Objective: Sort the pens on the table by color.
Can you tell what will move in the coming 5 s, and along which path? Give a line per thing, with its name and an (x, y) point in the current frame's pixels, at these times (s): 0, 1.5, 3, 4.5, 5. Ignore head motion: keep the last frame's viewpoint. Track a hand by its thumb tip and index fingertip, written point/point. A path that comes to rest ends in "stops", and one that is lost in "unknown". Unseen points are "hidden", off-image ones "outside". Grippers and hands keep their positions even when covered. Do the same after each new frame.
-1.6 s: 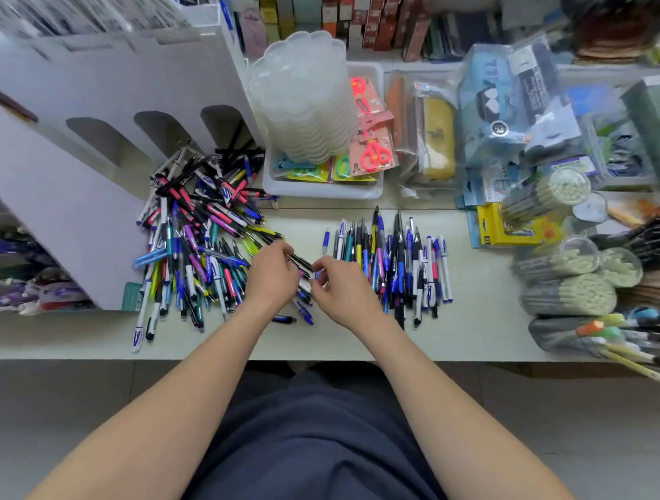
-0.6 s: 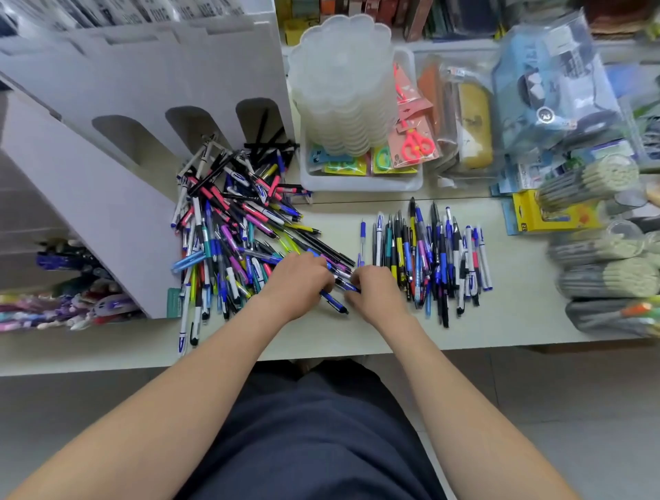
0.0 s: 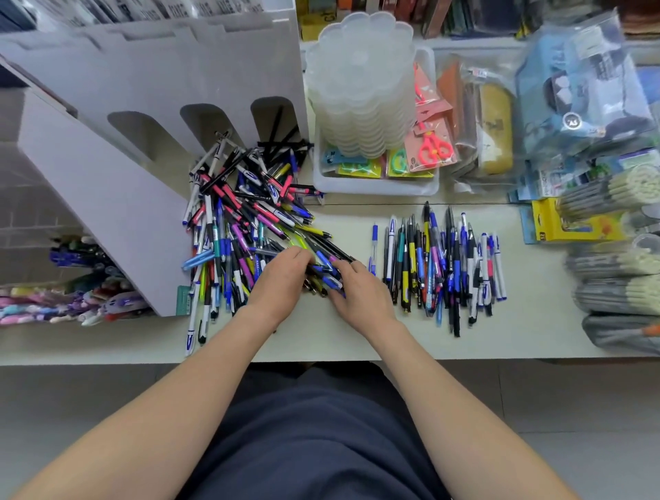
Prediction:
bunch of black, yellow and blue pens: (322, 266) (316, 260) (333, 219) (380, 259) (403, 258)
left hand: (297, 279)/(310, 263) (275, 271)/(283, 252) (308, 181)/(331, 222) (358, 259)/(357, 239) (378, 241)/(382, 227)
right hand: (332, 287)/(335, 257) (319, 268)/(324, 255) (307, 237)/(321, 239) (382, 286)/(399, 286) (417, 269)/(434, 273)

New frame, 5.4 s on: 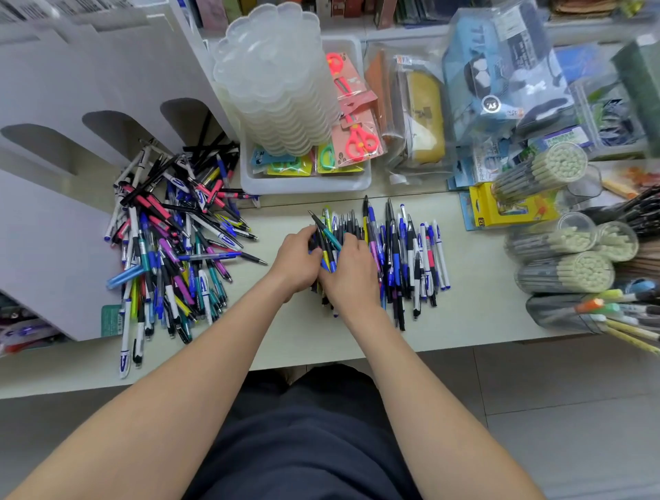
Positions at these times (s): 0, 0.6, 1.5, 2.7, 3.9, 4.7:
bunch of black, yellow and blue pens: (332, 245) (325, 254) (329, 257) (318, 248) (324, 252) (324, 252)
left hand: (317, 250)/(318, 230) (305, 255)/(293, 224) (299, 242)/(298, 224) (288, 271)/(291, 246) (207, 246)/(210, 235) (171, 207)/(186, 191)
right hand: (321, 261)/(344, 243) (330, 252)/(340, 246) (334, 306)/(341, 294) (311, 308)/(320, 273) (253, 249)/(253, 232) (204, 235)/(217, 215)

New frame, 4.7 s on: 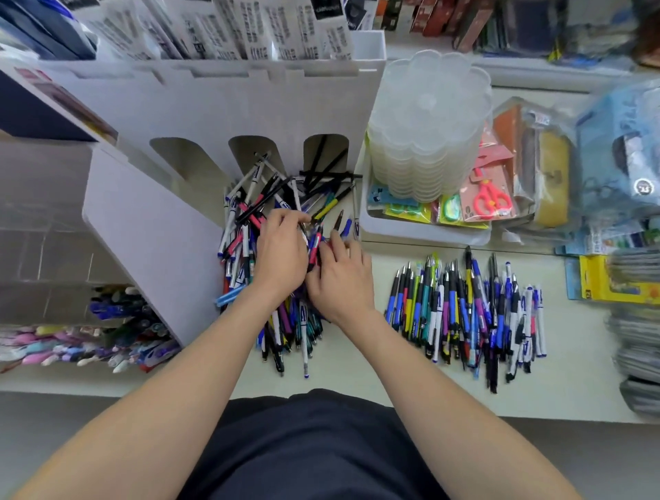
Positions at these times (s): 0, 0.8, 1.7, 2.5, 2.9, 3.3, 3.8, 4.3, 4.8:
bunch of black, blue and white pens: (325, 201) (320, 215) (333, 244) (334, 256) (335, 270) (340, 289) (335, 289) (334, 292) (333, 284)
left hand: (291, 236)/(306, 220) (277, 244)/(287, 224) (298, 248)/(320, 231) (300, 263)/(320, 242) (299, 276)/(324, 251) (310, 290)/(327, 275) (300, 286)/(319, 272) (296, 277)/(315, 268) (297, 297)/(301, 284)
right hand: (318, 268)/(327, 246) (307, 212)/(319, 197) (345, 263)/(343, 247) (349, 266)/(357, 239) (347, 280)/(351, 268) (367, 297)/(365, 279) (366, 287)/(348, 264) (357, 299)/(349, 281) (311, 305)/(355, 270)

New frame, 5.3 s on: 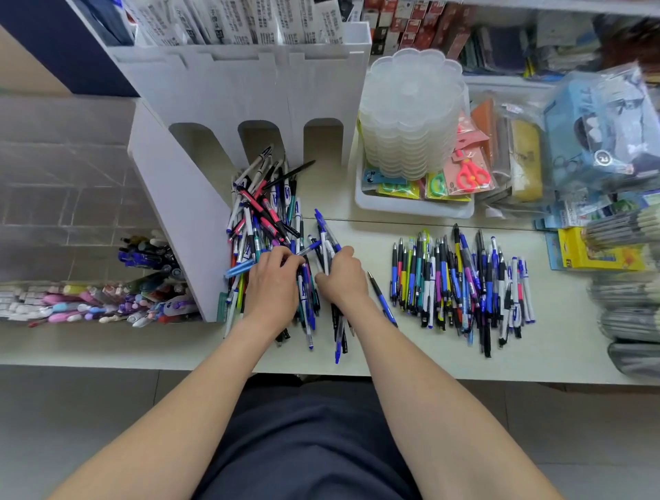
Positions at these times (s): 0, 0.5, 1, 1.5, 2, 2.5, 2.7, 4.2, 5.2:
bunch of black, blue and white pens: (333, 273) (375, 255) (453, 235) (475, 267) (466, 273) (479, 282) (480, 282) (495, 292) (481, 278)
left hand: (285, 280)/(297, 263) (342, 292)/(347, 273) (386, 305)/(388, 303) (426, 281)/(416, 285) (449, 283)/(430, 277) (486, 290)/(459, 282) (478, 287)/(462, 284) (459, 310)/(455, 305) (460, 235)/(450, 243)
right hand: (321, 275)/(339, 263) (362, 256)/(374, 255) (439, 239)/(454, 231) (470, 289)/(491, 276) (462, 281)/(487, 264) (500, 288)/(504, 277) (503, 306)/(508, 304) (522, 326)/(528, 324) (487, 306)/(507, 287)

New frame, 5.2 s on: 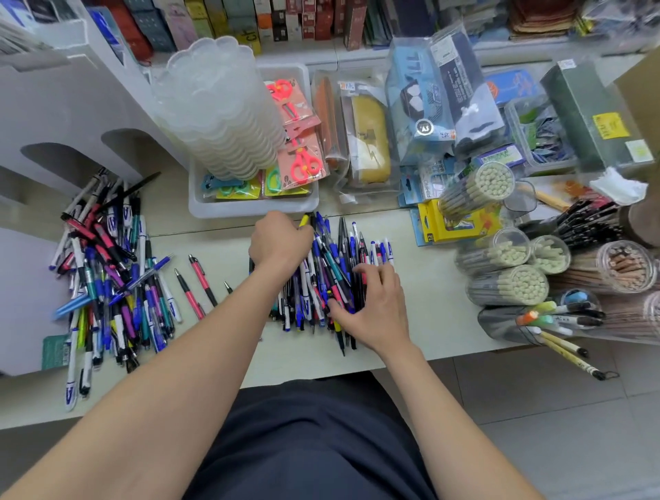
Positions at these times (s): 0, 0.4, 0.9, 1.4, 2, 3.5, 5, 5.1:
pile of assorted colored pens: (115, 299) (115, 299) (115, 299) (115, 299) (114, 302) (123, 290) (154, 291) (151, 288)
left hand: (302, 229)/(296, 239) (279, 276)/(268, 280) (268, 282)/(255, 275) (253, 292)/(248, 270) (134, 315)/(65, 322) (100, 324)/(90, 299) (131, 304)/(139, 302) (121, 290)/(125, 282)
right hand: (333, 300)/(356, 275) (330, 310)/(344, 317) (325, 296)/(333, 293) (319, 278)/(320, 279) (226, 307)/(222, 294) (128, 343)/(180, 275) (173, 304)/(209, 263) (174, 289)/(199, 259)

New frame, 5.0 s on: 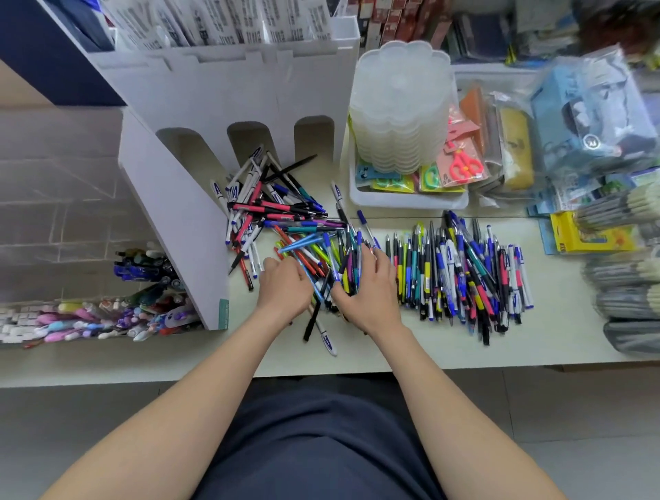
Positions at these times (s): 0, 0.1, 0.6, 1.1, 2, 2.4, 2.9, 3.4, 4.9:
bunch of white pens: (247, 180) (247, 180) (261, 170) (272, 184) (276, 198) (277, 188) (362, 174) (351, 240) (358, 260)
left hand: (296, 278)/(301, 277) (290, 264)/(290, 257) (264, 189)/(230, 174) (272, 202)/(257, 192) (275, 262)/(247, 235) (286, 275)/(249, 233) (288, 279)/(264, 238) (307, 294)/(275, 254) (306, 322)/(267, 269)
right hand: (337, 282)/(364, 249) (342, 269)/(360, 243) (296, 198)/(291, 179) (312, 195)/(299, 182) (263, 221)/(296, 196) (281, 206)/(286, 194) (350, 188)/(356, 183) (351, 257)/(372, 235) (376, 279)/(381, 284)

